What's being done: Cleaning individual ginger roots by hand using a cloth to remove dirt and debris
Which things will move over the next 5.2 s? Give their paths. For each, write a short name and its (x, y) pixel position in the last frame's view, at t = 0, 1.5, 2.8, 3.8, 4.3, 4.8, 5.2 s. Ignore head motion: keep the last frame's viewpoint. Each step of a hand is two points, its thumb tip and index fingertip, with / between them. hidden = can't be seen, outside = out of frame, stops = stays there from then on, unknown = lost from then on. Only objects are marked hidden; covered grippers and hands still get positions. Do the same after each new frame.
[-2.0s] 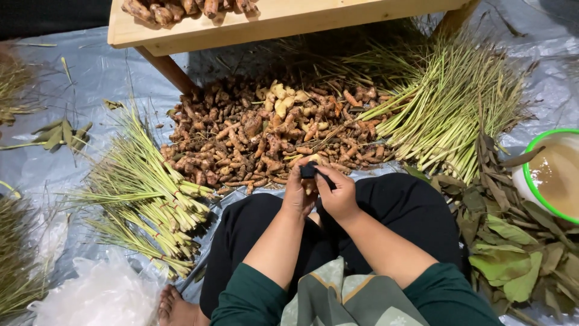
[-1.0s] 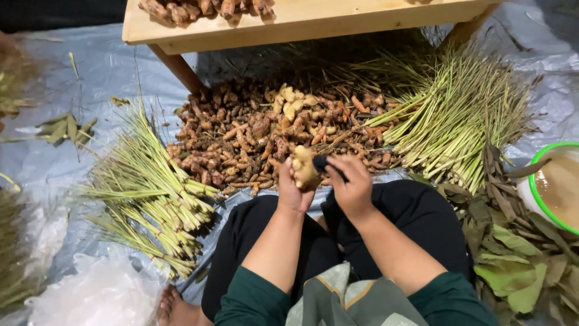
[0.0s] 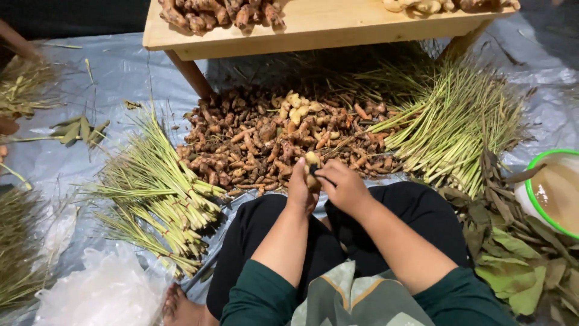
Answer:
black cloth: (317, 172) (311, 173) (330, 170) (323, 166) (331, 174) (334, 180) (352, 176)
left hand: (299, 159)/(313, 160) (294, 155)/(315, 151) (302, 155)/(319, 147) (296, 155)/(312, 154) (293, 156)/(311, 155) (286, 158)/(301, 158) (293, 155)/(308, 151)
right hand: (317, 178)/(314, 173) (322, 179)/(311, 174) (331, 177)/(328, 173) (324, 169)/(325, 167) (335, 168)/(336, 163) (335, 176)/(336, 171) (351, 163)/(359, 155)

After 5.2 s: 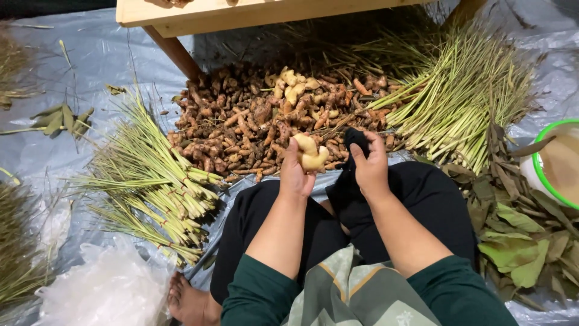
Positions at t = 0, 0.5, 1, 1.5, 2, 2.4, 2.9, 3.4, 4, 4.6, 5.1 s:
pale yellow ginger root: (310, 154) (306, 153) (337, 173) (333, 174) (335, 171) (327, 175) (300, 148) (282, 149) (301, 168) (305, 164) (305, 166)
black cloth: (351, 158) (319, 167) (345, 143) (335, 152) (346, 148) (329, 151) (346, 136) (325, 151) (312, 150) (327, 138) (323, 150)
left hand: (289, 138)/(305, 134) (294, 141)/(301, 139) (316, 148)/(338, 155) (319, 150)/(337, 159) (325, 151)/(334, 158) (316, 148)/(326, 153) (291, 144)/(290, 134) (272, 139)/(273, 134) (296, 150)/(296, 151) (301, 149)/(300, 150) (293, 149)/(298, 153)
right hand: (350, 145)/(359, 136) (320, 174)/(319, 167) (350, 146)/(347, 138) (336, 150)/(334, 145) (345, 143)/(341, 139) (330, 145)/(334, 141) (353, 119)/(349, 118) (326, 141)/(325, 131) (311, 144)/(315, 150) (329, 135)/(324, 136) (326, 137)/(314, 139)

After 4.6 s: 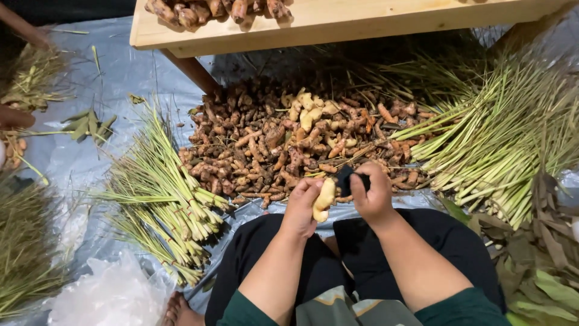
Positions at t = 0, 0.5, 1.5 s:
pale yellow ginger root: (324, 199) (325, 199) (310, 185)
black cloth: (348, 180) (343, 191) (333, 184)
left hand: (321, 183)/(320, 183) (313, 179)/(318, 184) (298, 175)/(305, 171)
right hand: (350, 178)/(346, 176) (348, 178)/(335, 176) (339, 189)/(329, 178)

